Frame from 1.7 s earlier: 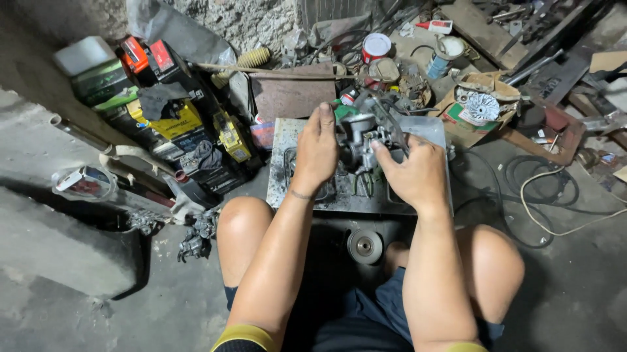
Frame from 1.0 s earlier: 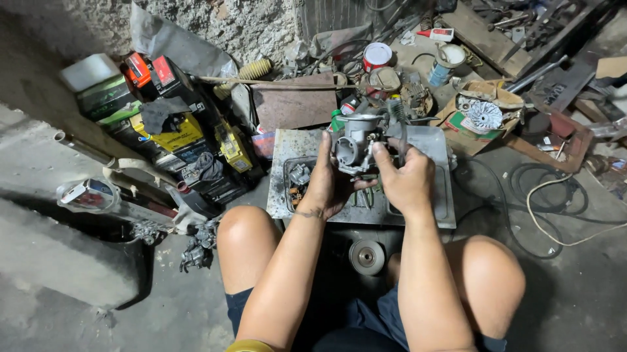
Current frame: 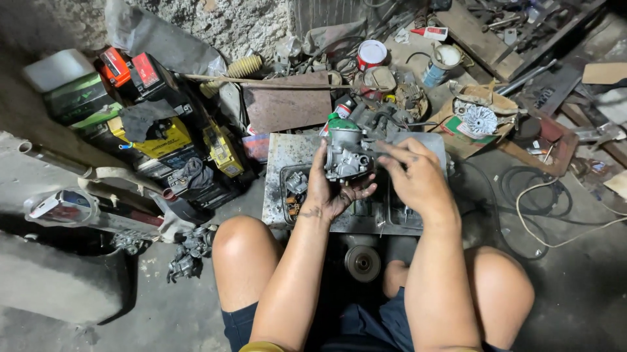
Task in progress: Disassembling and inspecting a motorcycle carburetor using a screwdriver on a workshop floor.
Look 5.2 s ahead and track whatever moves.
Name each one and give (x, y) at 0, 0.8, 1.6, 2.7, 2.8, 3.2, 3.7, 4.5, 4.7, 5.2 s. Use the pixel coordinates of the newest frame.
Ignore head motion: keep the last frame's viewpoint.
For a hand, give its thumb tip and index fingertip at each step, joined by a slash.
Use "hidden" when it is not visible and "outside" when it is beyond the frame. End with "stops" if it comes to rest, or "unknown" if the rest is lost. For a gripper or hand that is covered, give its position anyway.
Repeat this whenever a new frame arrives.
silver metal carburetor: (347, 156) (345, 157) (331, 149) (330, 153) (335, 155) (345, 157) (347, 159) (327, 153) stops
dirty green-handled toothbrush: (386, 148) (374, 143) (374, 164) (378, 167) (373, 169) (378, 173) (375, 173) (374, 165) (366, 177) (368, 170)
left hand: (321, 137)/(358, 153) (334, 142)/(331, 149) (331, 149)/(322, 140) (335, 165)/(311, 138) (346, 171)/(315, 139) (367, 180)/(324, 138) (376, 184)/(329, 138) (301, 161)/(310, 148) (290, 155)/(320, 144) (289, 152)/(327, 146)
right hand: (382, 160)/(376, 146) (383, 153)/(377, 143) (384, 169)/(377, 173) (389, 171)/(379, 169) (383, 172)/(374, 170) (386, 177)/(378, 172) (381, 178)/(375, 171) (380, 171)/(371, 169) (372, 180)/(363, 179) (375, 174)/(367, 172)

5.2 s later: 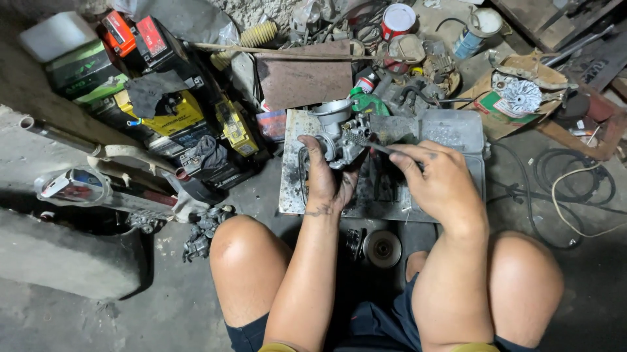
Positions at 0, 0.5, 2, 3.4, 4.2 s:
silver metal carburetor: (339, 134) (334, 134) (356, 154) (353, 138) (380, 141)
dirty green-handled toothbrush: (388, 151) (380, 160) (405, 154) (416, 141) (422, 128)
left hand: (298, 132)/(341, 124) (294, 132)/(338, 121) (330, 135)/(368, 141) (365, 142)/(332, 121) (381, 179)/(355, 123)
right hand: (397, 155)/(387, 153) (392, 163)/(383, 164) (421, 159)/(415, 150) (399, 149)/(399, 145) (388, 155)/(403, 148)

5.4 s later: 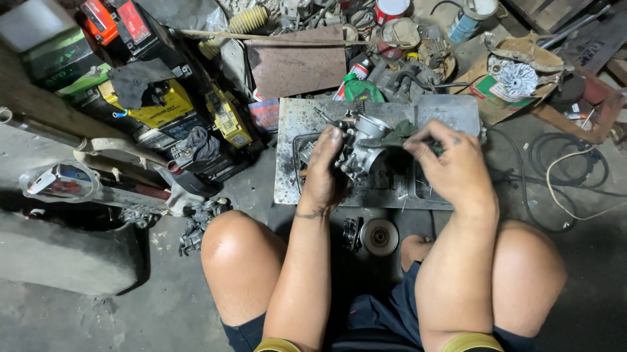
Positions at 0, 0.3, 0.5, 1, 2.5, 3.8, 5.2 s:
silver metal carburetor: (359, 146) (352, 139) (347, 136) (335, 130) (326, 132) (330, 133) (341, 138)
dirty green-handled toothbrush: (402, 144) (398, 144) (393, 143) (382, 156) (385, 148) (377, 163) (379, 152)
left hand: (331, 131)/(341, 124) (342, 131)/(340, 116) (348, 132)/(327, 115) (325, 136)/(306, 115) (334, 147)/(296, 121) (311, 165)/(306, 119) (338, 154)/(314, 121)
right hand: (406, 143)/(410, 143) (405, 148)/(413, 147) (405, 149)/(415, 149) (393, 161)/(400, 163) (394, 158)/(402, 156) (388, 170)/(394, 168) (385, 158)/(391, 157)

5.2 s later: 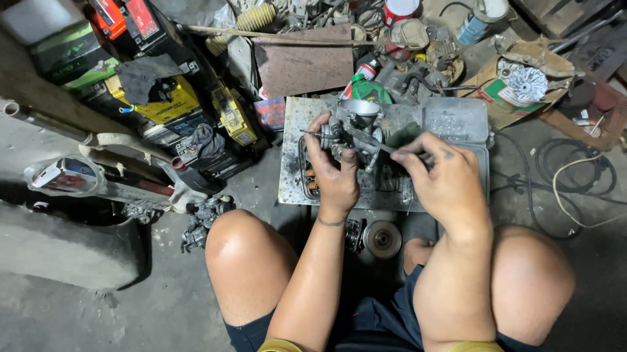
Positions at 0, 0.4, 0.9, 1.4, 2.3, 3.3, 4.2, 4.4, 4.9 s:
silver metal carburetor: (353, 134) (354, 134) (373, 168) (375, 165) (379, 164) (383, 185) (382, 193) (381, 196) (370, 231)
dirty green-handled toothbrush: (390, 150) (395, 148) (417, 143) (416, 151) (417, 154) (410, 168) (410, 169) (417, 160) (414, 190)
left hand: (350, 151)/(326, 116) (365, 148)/(329, 117) (371, 182)/(371, 138) (377, 181)/(373, 126) (385, 184)/(366, 109) (384, 204)/(387, 129) (380, 207)/(388, 134) (374, 210)/(389, 137) (367, 202)/(403, 180)
right hand: (396, 157)/(402, 156) (408, 160)/(411, 162) (434, 151)/(432, 138) (428, 158)/(428, 155) (434, 162)/(432, 160) (429, 170)/(422, 170) (433, 171)/(424, 162) (440, 169)/(429, 155) (416, 185)/(416, 186)

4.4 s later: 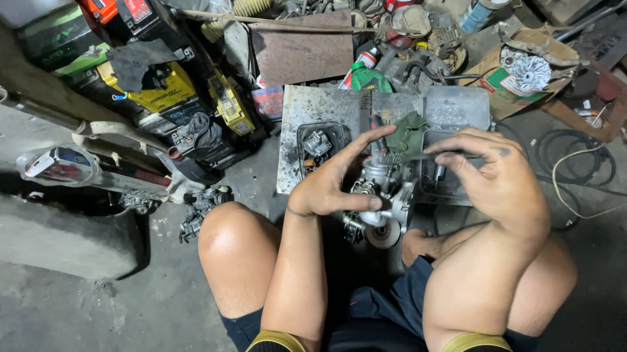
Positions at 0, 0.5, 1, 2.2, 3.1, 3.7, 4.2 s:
silver metal carburetor: (382, 194) (370, 229) (372, 214) (365, 201) (368, 206) (363, 203) (364, 202)
dirty green-handled toothbrush: (419, 156) (416, 187) (421, 179) (433, 174) (440, 181) stops
left hand: (375, 208)/(391, 133) (368, 199)/(405, 177) (353, 151)/(396, 171) (342, 193)/(374, 166) (350, 199)/(370, 180) (338, 197)/(377, 170) (336, 196)/(381, 170)
right hand: (443, 165)/(432, 152) (418, 182)/(418, 183) (432, 175)/(435, 174) (447, 170)/(434, 169) (454, 176)/(452, 174) (450, 177)/(441, 174) (454, 178)/(446, 177)

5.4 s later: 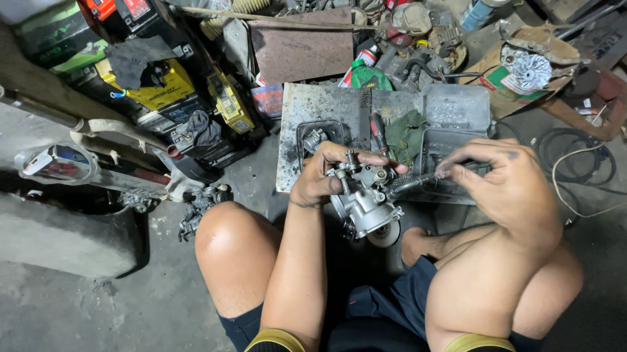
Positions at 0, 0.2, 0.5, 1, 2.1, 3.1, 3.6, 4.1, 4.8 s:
silver metal carburetor: (364, 198) (363, 198) (363, 203) (358, 199) (368, 167) (360, 155) (347, 144) (333, 152) (338, 153)
dirty green-handled toothbrush: (434, 176) (432, 176) (429, 178) (470, 138) (429, 171) (452, 133) (443, 174) (436, 182) (412, 183)
left hand: (340, 189)/(382, 166) (338, 189)/(382, 165) (343, 196)/(371, 177) (334, 192)/(385, 139) (323, 118)/(384, 123) (320, 139)/(377, 117) (296, 153)/(346, 105) (294, 171)/(313, 113) (318, 190)/(318, 131)
right hand: (451, 170)/(443, 167) (443, 171)/(433, 171) (444, 174)/(435, 173) (473, 137)/(448, 147) (418, 170)/(404, 163) (459, 147)/(429, 141) (459, 186)/(450, 168) (450, 197)/(440, 179) (425, 194)/(412, 181)

